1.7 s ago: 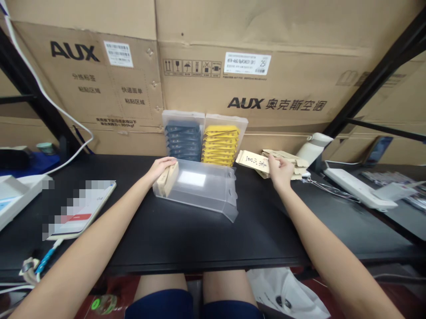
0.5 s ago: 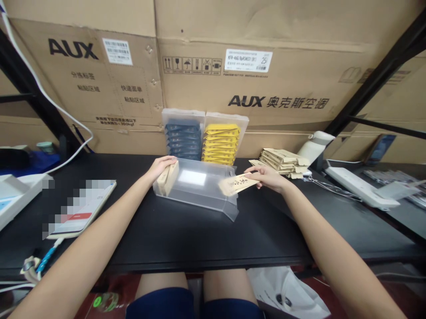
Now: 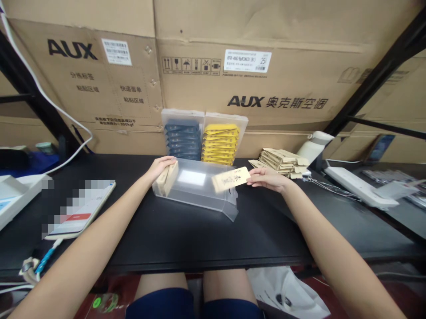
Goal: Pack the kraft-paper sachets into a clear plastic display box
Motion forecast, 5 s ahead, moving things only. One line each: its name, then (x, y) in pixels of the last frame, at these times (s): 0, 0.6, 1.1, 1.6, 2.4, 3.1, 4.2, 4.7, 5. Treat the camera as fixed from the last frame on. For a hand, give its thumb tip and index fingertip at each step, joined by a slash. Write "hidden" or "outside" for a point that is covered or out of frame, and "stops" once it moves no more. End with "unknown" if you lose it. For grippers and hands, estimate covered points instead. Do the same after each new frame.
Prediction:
clear plastic display box: (196, 186) (196, 186) (198, 185) (206, 187) (225, 198) (227, 198) (233, 199) stops
kraft-paper sachet: (231, 179) (220, 180) (215, 184) (210, 187) (209, 194) (209, 192) (207, 200) stops
kraft-paper sachet: (167, 179) (168, 178) (169, 179) (174, 183) (187, 196) (188, 197) (194, 201) stops
left hand: (177, 161)/(177, 160) (177, 161)/(177, 160) (178, 162)/(178, 161) (184, 164)/(183, 164) (198, 175)/(194, 174) (200, 175)/(201, 174) (204, 177)/(203, 179) stops
right hand: (248, 181)/(247, 178) (236, 184)/(238, 182) (232, 178)/(230, 176) (227, 181)/(225, 179) (221, 189)/(223, 188) (222, 184)/(218, 184) (218, 195)/(215, 181) (219, 193)/(216, 184) (219, 193)/(215, 186)

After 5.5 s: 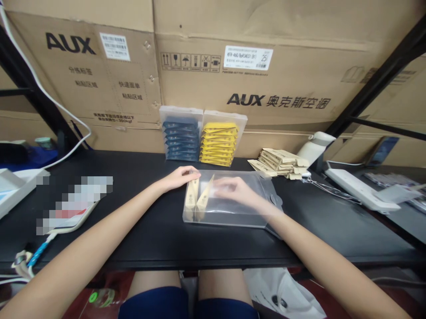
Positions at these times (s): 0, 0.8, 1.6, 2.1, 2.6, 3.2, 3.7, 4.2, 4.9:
right hand: (216, 194)/(211, 187) (214, 204)/(201, 185) (215, 206)/(201, 185) (214, 205)/(202, 184) (215, 205)/(203, 181) (217, 206)/(202, 186) (217, 205)/(202, 191) stops

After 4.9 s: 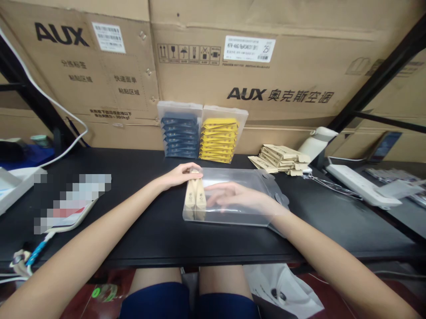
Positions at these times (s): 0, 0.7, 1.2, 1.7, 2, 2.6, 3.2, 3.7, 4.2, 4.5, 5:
clear plastic display box: (231, 196) (231, 196) (231, 196) (230, 196) (226, 192) (210, 181) (210, 181) (214, 188) (211, 186) stops
kraft-paper sachet: (200, 198) (200, 198) (201, 197) (199, 198) (198, 195) (184, 184) stops
kraft-paper sachet: (261, 164) (261, 164) (261, 164) (261, 164) (261, 164) (257, 161) (255, 163) (254, 164) (255, 160) (256, 158) (258, 154)
kraft-paper sachet: (190, 197) (190, 197) (190, 196) (189, 197) (187, 194) (174, 184) stops
left hand: (203, 176)/(203, 173) (203, 175)/(203, 174) (203, 176)/(203, 173) (203, 175)/(203, 173) (199, 173)/(200, 169) (186, 165)/(186, 161) (186, 165)/(186, 161) (190, 169)/(192, 167) (189, 166)/(190, 165) stops
right hand: (218, 204)/(202, 190) (218, 204)/(203, 192) (218, 203)/(204, 195) (219, 200)/(206, 195) (221, 190)/(210, 188) (256, 161)/(252, 159) (253, 169)/(254, 160) (255, 171)/(256, 163) (256, 162)/(260, 155) (259, 156)/(272, 148) (264, 152)/(282, 147)

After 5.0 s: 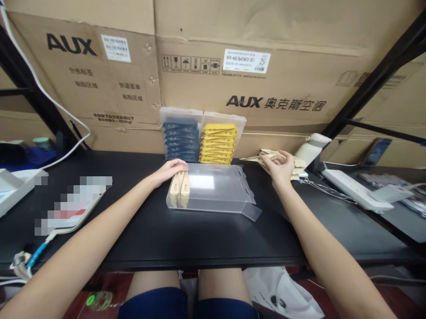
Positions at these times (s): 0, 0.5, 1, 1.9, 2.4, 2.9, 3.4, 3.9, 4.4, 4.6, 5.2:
kraft-paper sachet: (256, 159) (257, 158) (258, 159) (257, 173) (259, 172) (257, 171) (259, 169) (252, 176) (244, 181) (241, 182) (238, 187)
right hand: (261, 157)/(279, 153) (263, 155)/(277, 151) (271, 151)/(281, 151) (263, 157)/(258, 159) (271, 156)/(264, 154) (270, 158)/(263, 155) (270, 159)/(264, 155) (259, 164)/(256, 160) (248, 168)/(248, 164) (246, 172)/(245, 165) (242, 177)/(240, 169)

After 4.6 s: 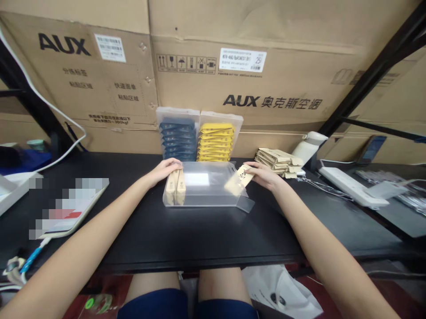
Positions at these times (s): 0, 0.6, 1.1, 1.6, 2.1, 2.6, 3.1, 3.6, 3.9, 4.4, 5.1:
kraft-paper sachet: (240, 180) (236, 185) (233, 185) (233, 184) (230, 182) (229, 185) (223, 187) (221, 186) (221, 186) (217, 187) (209, 191)
right hand: (244, 171)/(243, 164) (240, 175)/(238, 168) (238, 176)/(237, 170) (239, 174)/(237, 169) (240, 170)/(237, 166) (237, 171)/(233, 168) (233, 172)/(230, 169) (230, 179)/(228, 175) (230, 180)/(229, 175) (230, 175)/(231, 175) (231, 170)/(223, 172)

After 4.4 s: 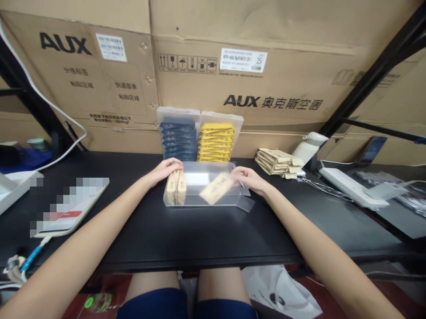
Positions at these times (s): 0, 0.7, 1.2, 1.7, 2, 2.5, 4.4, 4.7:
clear plastic display box: (204, 184) (204, 184) (204, 183) (202, 186) (204, 188) (206, 188) (210, 189) (214, 189)
kraft-paper sachet: (217, 187) (210, 191) (206, 192) (204, 198) (207, 202) (212, 195) (212, 191) (213, 190)
right hand: (230, 175)/(231, 175) (231, 170)/(223, 172) (231, 169)/(221, 180) (227, 176)/(217, 188) (227, 187)/(217, 196) (226, 182)/(218, 187) (225, 176)/(222, 188) (225, 173)/(223, 185)

